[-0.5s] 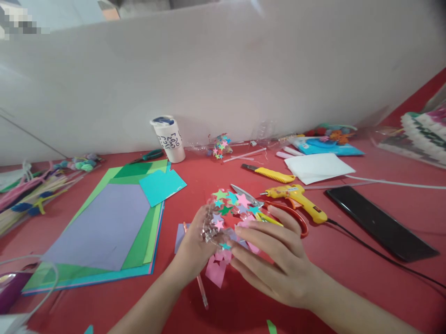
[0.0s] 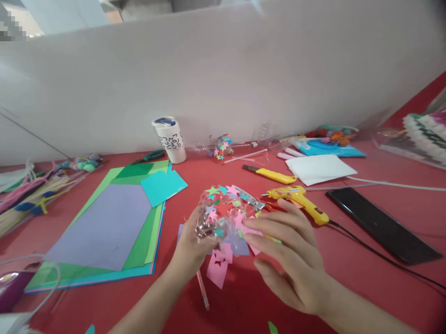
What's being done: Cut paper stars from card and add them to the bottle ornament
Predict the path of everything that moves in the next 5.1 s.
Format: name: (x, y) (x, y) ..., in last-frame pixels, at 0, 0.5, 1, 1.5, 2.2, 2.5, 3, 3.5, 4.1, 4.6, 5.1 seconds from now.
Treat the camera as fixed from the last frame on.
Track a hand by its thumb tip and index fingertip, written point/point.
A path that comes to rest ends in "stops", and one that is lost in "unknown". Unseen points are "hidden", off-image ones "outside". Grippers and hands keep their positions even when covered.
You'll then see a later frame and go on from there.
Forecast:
clear plastic bottle ornament with colorful paper stars: (223, 214) (225, 217) (228, 220) (224, 216) (224, 215) (224, 216) (222, 214) (219, 214) (219, 215) (216, 213) (228, 223)
left hand: (229, 235)/(215, 211) (232, 230)/(224, 222) (238, 237)/(227, 228) (233, 231)/(225, 224) (231, 231)/(226, 240) (229, 231)/(227, 237) (231, 230)/(226, 224) (228, 230)/(210, 209) (231, 235)/(217, 225) (226, 227)/(209, 202) (239, 244)/(225, 214)
right hand: (259, 249)/(244, 239) (264, 228)/(254, 230) (262, 221)/(253, 213) (258, 234)/(247, 232) (254, 236)/(241, 227) (250, 235)/(238, 220) (246, 236)/(233, 223) (246, 241)/(232, 225) (245, 243)/(232, 232) (256, 242)/(243, 236) (255, 225)/(243, 217)

